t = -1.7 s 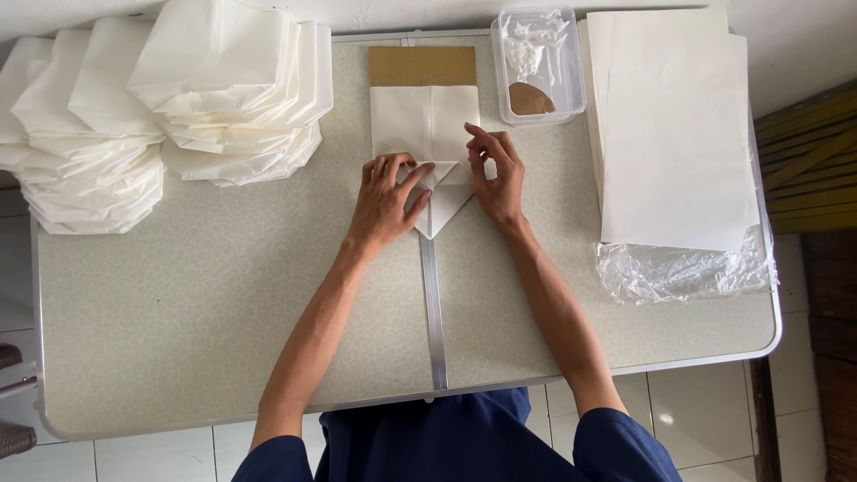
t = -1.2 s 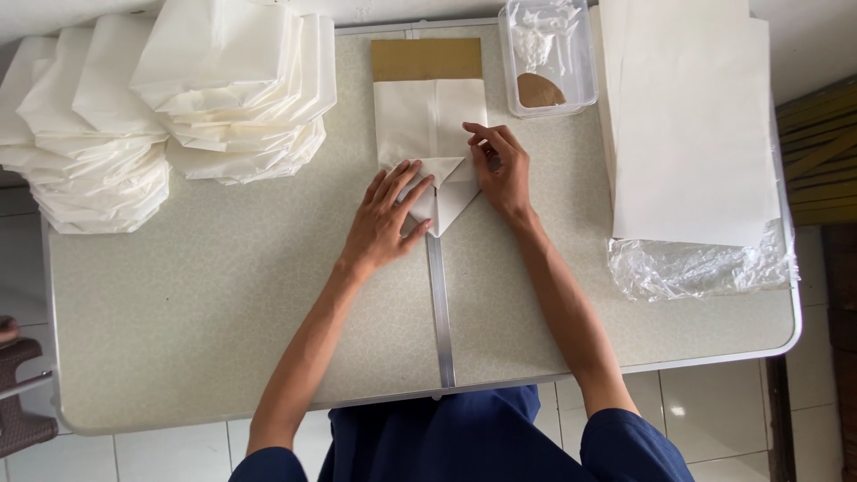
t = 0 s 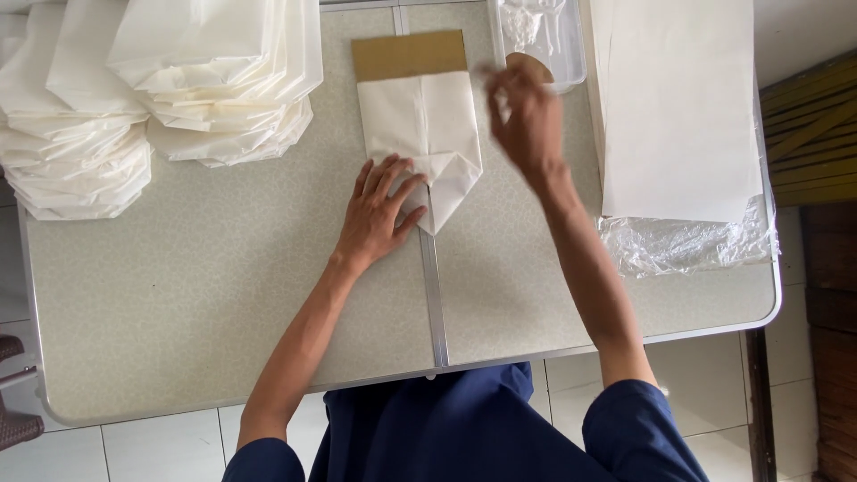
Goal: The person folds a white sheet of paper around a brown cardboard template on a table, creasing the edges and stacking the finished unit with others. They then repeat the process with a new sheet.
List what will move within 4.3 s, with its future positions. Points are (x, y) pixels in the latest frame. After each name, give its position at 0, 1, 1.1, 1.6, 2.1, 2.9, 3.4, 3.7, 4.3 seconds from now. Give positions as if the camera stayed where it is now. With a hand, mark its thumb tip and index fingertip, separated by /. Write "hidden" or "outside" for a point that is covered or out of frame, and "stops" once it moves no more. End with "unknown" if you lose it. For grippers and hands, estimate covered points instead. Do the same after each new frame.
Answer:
left hand: (425, 206)/(423, 177) (422, 205)/(426, 169) (423, 204)/(426, 170) (424, 203)/(426, 168) (424, 204)/(427, 169) (428, 229)/(420, 203) (426, 210)/(417, 205) (439, 237)/(417, 208) (440, 238)/(420, 208)
right hand: (495, 81)/(487, 77) (466, 200)/(442, 212) (458, 201)/(436, 219) (453, 204)/(428, 222) (461, 199)/(435, 219) (458, 209)/(440, 217) (442, 212)/(433, 187) (448, 204)/(432, 185) (442, 212)/(429, 189)

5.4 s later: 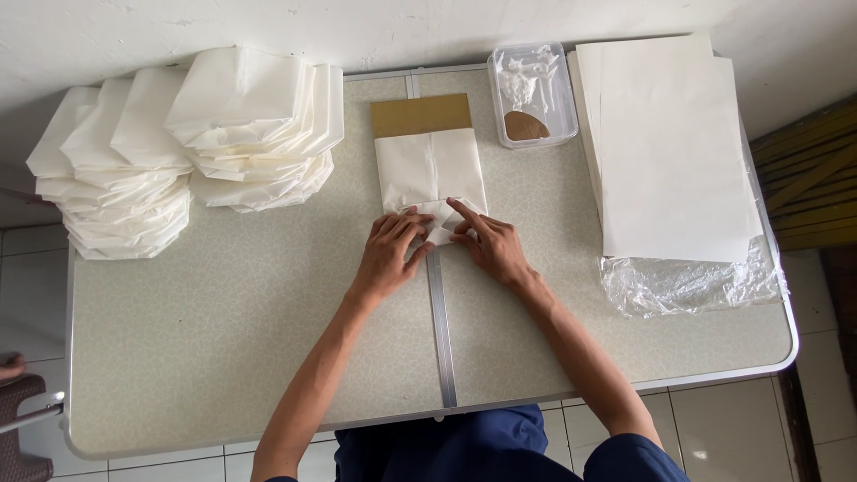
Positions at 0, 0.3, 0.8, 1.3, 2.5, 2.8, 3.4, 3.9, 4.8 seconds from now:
left hand: (438, 243)/(426, 239) (435, 232)/(425, 234) (431, 233)/(427, 217) (427, 228)/(429, 217) (434, 235)/(433, 218) (429, 233)/(413, 201) (426, 234)/(427, 202) (427, 236)/(422, 195) (426, 236)/(434, 214)
right hand: (453, 236)/(450, 200) (451, 231)/(459, 188) (455, 231)/(453, 199) (457, 232)/(431, 219) (453, 236)/(445, 205) (444, 242)/(440, 206) (452, 234)/(446, 195) (450, 235)/(463, 184) (450, 242)/(454, 196)

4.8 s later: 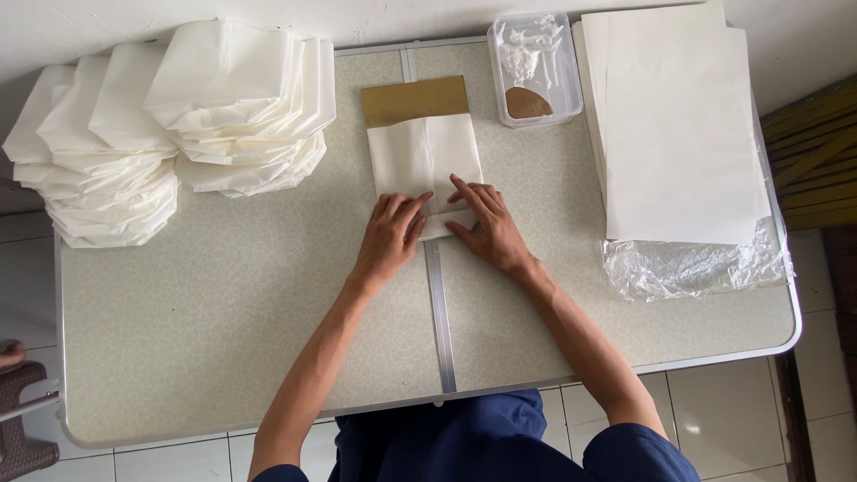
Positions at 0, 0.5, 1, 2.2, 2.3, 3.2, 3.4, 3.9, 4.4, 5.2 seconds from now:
folded white paper bag: (426, 175) (423, 176) (420, 172) (428, 167) (429, 166) (427, 164) (428, 164) (424, 167) (424, 165) (435, 194)
brown cardboard template: (415, 102) (408, 102) (407, 101) (418, 92) (418, 92) (422, 90) (421, 89) (415, 91) (414, 91) (376, 138)
left hand: (424, 219)/(432, 195) (431, 222)/(410, 175) (427, 218)/(377, 175) (377, 203)/(373, 163) (394, 205)/(379, 164) (406, 210)/(378, 164) (415, 218)/(374, 163) (398, 216)/(400, 189) (393, 207)/(371, 173) (405, 160)/(390, 145)
right hand: (449, 224)/(453, 176) (447, 223)/(455, 172) (450, 217)/(458, 173) (463, 204)/(483, 160) (462, 204)/(482, 161) (471, 198)/(518, 146) (472, 198)/(519, 146) (471, 197)/(513, 148) (475, 196)/(512, 147) (494, 195)/(489, 157)

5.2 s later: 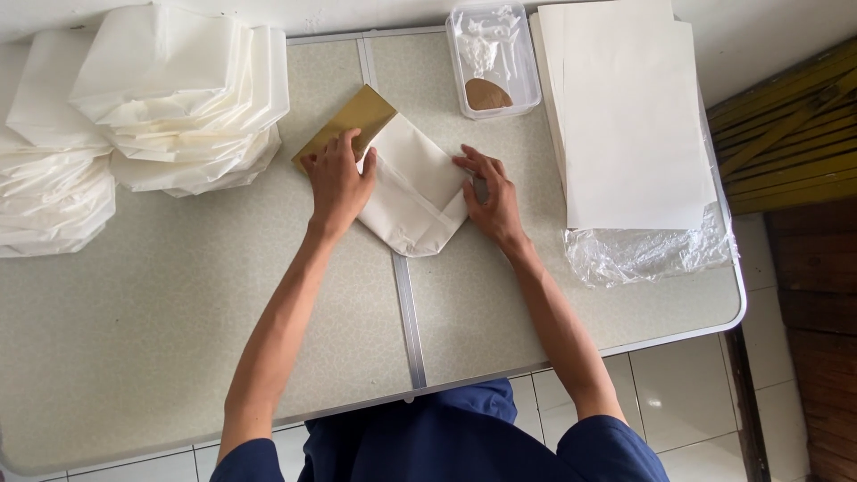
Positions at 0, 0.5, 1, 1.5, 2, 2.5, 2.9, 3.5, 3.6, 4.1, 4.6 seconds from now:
folded white paper bag: (408, 186) (396, 179) (401, 160) (415, 175) (415, 178) (412, 181) (401, 165) (399, 173) stops
brown cardboard template: (345, 130) (329, 134) (313, 134) (329, 182) (336, 189) (326, 194) (313, 184) stops
left hand: (376, 153)/(360, 137) (355, 146)/(350, 171) (349, 154)/(346, 155) (363, 171)/(361, 171) (331, 177)/(293, 148) (334, 174)/(317, 171) (321, 167)/(304, 161) (322, 167)/(308, 166) (321, 168)/(304, 170) (324, 168)/(310, 171) (328, 171)/(311, 172)
right hand: (467, 187)/(461, 148) (471, 171)/(480, 136) (466, 173)/(507, 124) (484, 165)/(518, 127) (479, 166)/(513, 124) (472, 169)/(510, 123) (464, 151)/(498, 106) (464, 155)/(496, 110) (467, 154)/(499, 113) (463, 164)/(489, 122) (465, 162)/(493, 123)

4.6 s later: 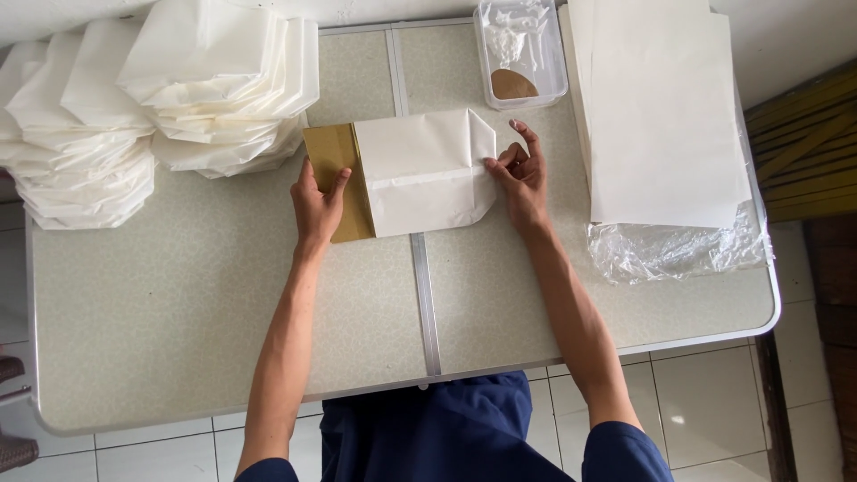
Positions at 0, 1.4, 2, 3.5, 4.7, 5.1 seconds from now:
folded white paper bag: (426, 173) (462, 164) (562, 133) (354, 59) (201, 46) (201, 46)
brown cardboard template: (340, 182) (359, 179) (391, 169) (439, 214) stops
left hand: (352, 166)/(335, 166) (343, 159)/(329, 160) (344, 166)/(320, 147) (350, 192)/(393, 200) (338, 183)/(374, 205) (343, 184)/(384, 201)
right hand: (486, 161)/(515, 123) (524, 144)/(545, 111) (619, 136)/(681, 120) (400, 113)/(454, 37) (337, 54)/(359, 31) (336, 60)/(334, 32)

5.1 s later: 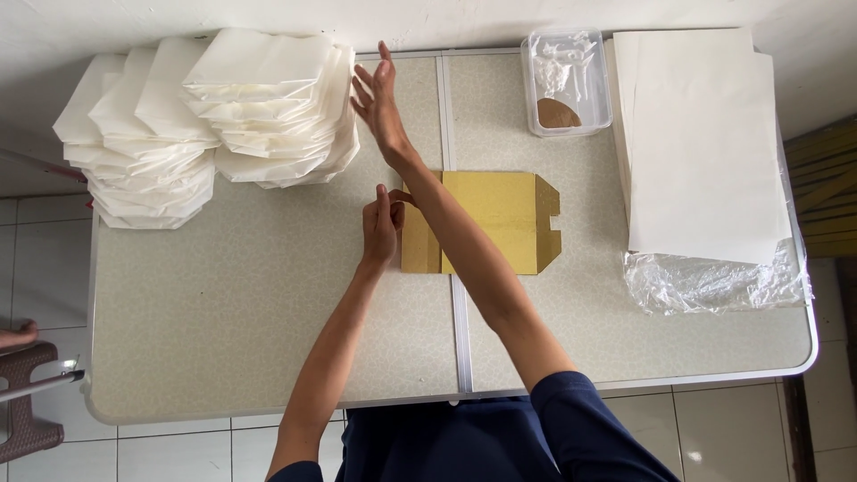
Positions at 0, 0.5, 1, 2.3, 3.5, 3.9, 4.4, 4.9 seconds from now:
brown cardboard template: (481, 222) (473, 217) (474, 198) (477, 206) (477, 206) (458, 145) (528, 97) (619, 88)
flat white paper sheet: (698, 143) (698, 143) (699, 132) (611, 195) (477, 255) (460, 252) (472, 189) (497, 188)
clear plastic glue container: (566, 83) (566, 83) (566, 83) (586, 77) (599, 45) stops
left hand: (382, 188)/(419, 208) (430, 196)/(428, 208) (494, 198)/(516, 173) (552, 192)/(518, 190) (427, 236)/(430, 212) (388, 221)/(428, 196) (473, 215)/(459, 169) (481, 227)/(465, 206)
right hand: (386, 69)/(383, 42) (504, 119)/(520, 81) (611, 151)/(667, 109) (570, 253)/(631, 160) (548, 147)/(539, 129) (511, 148)/(532, 115) (571, 122)/(639, 85) (690, 75)/(759, 51)

